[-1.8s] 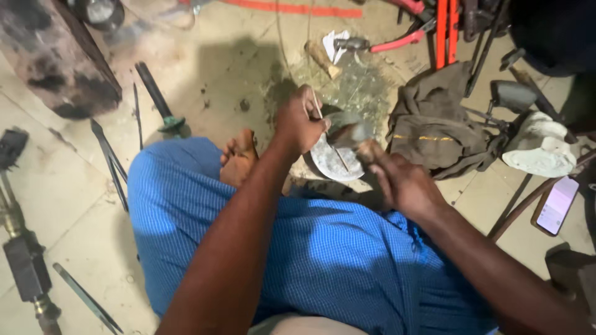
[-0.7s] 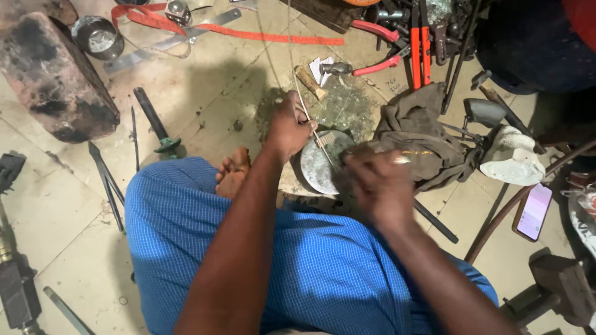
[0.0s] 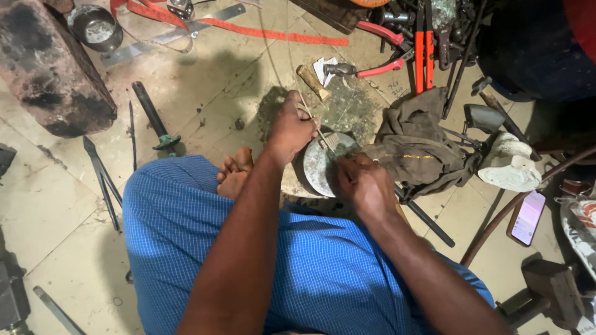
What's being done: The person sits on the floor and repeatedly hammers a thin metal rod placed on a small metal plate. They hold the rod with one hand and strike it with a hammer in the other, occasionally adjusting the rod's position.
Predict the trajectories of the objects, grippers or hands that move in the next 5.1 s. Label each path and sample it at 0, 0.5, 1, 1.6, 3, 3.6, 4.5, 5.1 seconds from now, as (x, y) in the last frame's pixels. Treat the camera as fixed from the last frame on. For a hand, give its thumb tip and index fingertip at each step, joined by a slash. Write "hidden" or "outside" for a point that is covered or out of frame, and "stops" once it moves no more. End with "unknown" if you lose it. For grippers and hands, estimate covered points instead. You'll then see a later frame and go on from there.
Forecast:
wooden-handled hammer: (399, 210) (399, 210) (398, 197) (392, 188) (394, 227) hidden hidden (400, 224)
right hand: (343, 171)/(341, 158) (339, 170)/(335, 157) (387, 187)/(385, 171) (374, 178)/(375, 160) (378, 186)/(390, 164) (338, 176)/(339, 167) (342, 166)/(345, 156) (374, 194)/(389, 173)

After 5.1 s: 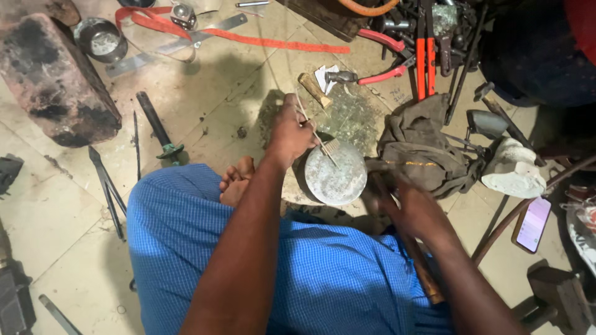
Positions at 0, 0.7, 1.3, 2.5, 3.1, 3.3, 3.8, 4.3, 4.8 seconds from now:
thin metal rod: (295, 94) (297, 93) (299, 98) (299, 92) (303, 82) (302, 85) (298, 85) (300, 92) (299, 87)
wooden-handled hammer: (402, 228) (384, 187) (409, 183) (395, 232) hidden hidden hidden (393, 237) (389, 174)
left hand: (311, 121)/(304, 105) (313, 123)/(307, 109) (313, 122)/(309, 118) (312, 123)/(303, 102) (316, 124)/(312, 104) (320, 128)/(312, 103) (319, 126)/(311, 108) (315, 127)/(305, 96) (314, 130)/(305, 101)
right hand: (376, 198)/(390, 178) (383, 182)/(387, 153) (399, 192)/(400, 165) (398, 209)/(381, 199) (332, 170)/(336, 163) (338, 166)/(341, 159) (335, 163)/(341, 159) (363, 181)/(395, 150) (376, 177)/(386, 145)

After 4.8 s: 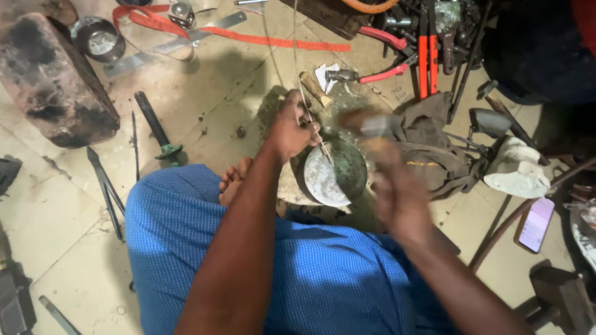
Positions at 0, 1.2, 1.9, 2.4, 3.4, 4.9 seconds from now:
thin metal rod: (298, 86) (294, 85) (299, 80) (296, 85) (297, 84) (311, 91)
wooden-handled hammer: (386, 172) (368, 179) hidden hidden (380, 227) hidden
left hand: (313, 128)/(304, 99) (312, 126)/(309, 103) (317, 124)/(309, 100) (316, 120)/(308, 98) (313, 124)/(308, 101) (322, 130)/(323, 113)
right hand: (374, 175)/(384, 143) (362, 179)/(364, 150) (338, 168)/(344, 161) (337, 163)/(343, 157) (338, 151)/(331, 139) (331, 164)/(336, 158)

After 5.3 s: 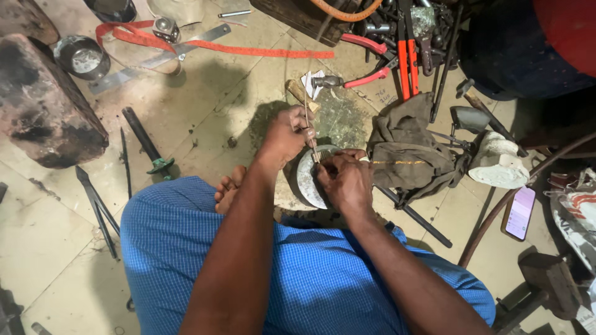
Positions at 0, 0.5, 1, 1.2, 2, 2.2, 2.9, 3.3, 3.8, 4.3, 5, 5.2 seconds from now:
thin metal rod: (304, 99) (297, 92) (300, 95) (303, 96) (302, 95) (299, 97) (295, 88) (293, 87) (286, 87) (288, 84) (285, 89) (283, 90)
wooden-handled hammer: hidden (368, 226) (379, 240) (388, 220) (363, 189) (390, 170) (373, 192) (390, 204) (378, 242) stops
left hand: (313, 132)/(313, 121) (311, 131)/(309, 120) (310, 133)/(309, 124) (311, 132)/(310, 121) (310, 133)/(311, 122) (307, 134)/(306, 126) (303, 134)/(303, 123) (302, 136)/(302, 126) (302, 130)/(300, 119) stops
right hand: (319, 169)/(324, 162) (338, 192)/(363, 155) (362, 216)/(355, 221) (374, 206)/(375, 188) (364, 183)/(367, 153) (380, 178)/(391, 148) (365, 199)/(368, 168) (375, 184)/(375, 159) (370, 214)/(366, 198) (357, 183)/(355, 165) (325, 170)/(320, 149) (325, 169)/(322, 151)

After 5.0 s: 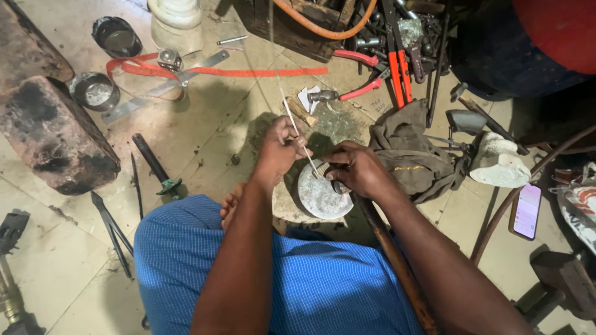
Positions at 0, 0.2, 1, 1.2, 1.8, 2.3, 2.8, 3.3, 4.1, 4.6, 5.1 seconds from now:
thin metal rod: (285, 104) (284, 105) (285, 108) (286, 107) (288, 108) (287, 104) (286, 103) (328, 139) (413, 201) (503, 267) (482, 289)
wooden-handled hammer: (384, 244) (384, 244) (387, 251) (388, 248) (392, 186) (372, 205) (399, 195) (471, 298) outside outside outside
left hand: (303, 139)/(301, 129) (302, 141)/(299, 129) (301, 144)/(300, 134) (302, 143)/(299, 135) (303, 146)/(301, 136) (302, 145)/(301, 136) (301, 147)/(298, 138) (337, 158)/(338, 145) (504, 301)/(476, 238) outside/(534, 320) (513, 309)/(510, 277)
right hand: (328, 178)/(322, 158) (328, 178)/(324, 161) (359, 205)/(372, 184) (366, 212)/(361, 203) (377, 193)/(386, 164) (359, 201)/(360, 170) (368, 198)/(372, 168) (406, 250)/(411, 223) outside/(490, 326) outside outside

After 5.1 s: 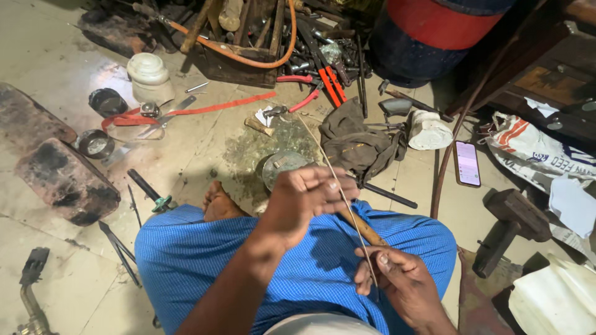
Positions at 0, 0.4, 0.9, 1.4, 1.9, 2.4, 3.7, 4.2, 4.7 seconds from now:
thin metal rod: (342, 192) (334, 179) (326, 181) (293, 165) (224, 160) (265, 163) (292, 181) (288, 185) (295, 191)
wooden-handled hammer: (361, 228) (361, 228) (361, 228) (361, 228) (342, 195) (434, 214) (430, 208) stops
left hand: (337, 184)/(344, 173) (327, 168)/(334, 158) (310, 160)/(317, 149) (290, 165)/(294, 142) (212, 149)/(208, 149) (255, 152)/(254, 151) (305, 181)/(301, 180) (300, 187)/(299, 185) (305, 190)/(302, 186)
right hand: (381, 256)/(358, 253) (379, 267)/(363, 259) (382, 265)/(367, 258) (375, 249)/(365, 239) (347, 207)/(346, 190) (439, 222)/(439, 211) (342, 231)/(333, 237) (335, 237)/(328, 245) (338, 241)/(329, 249)

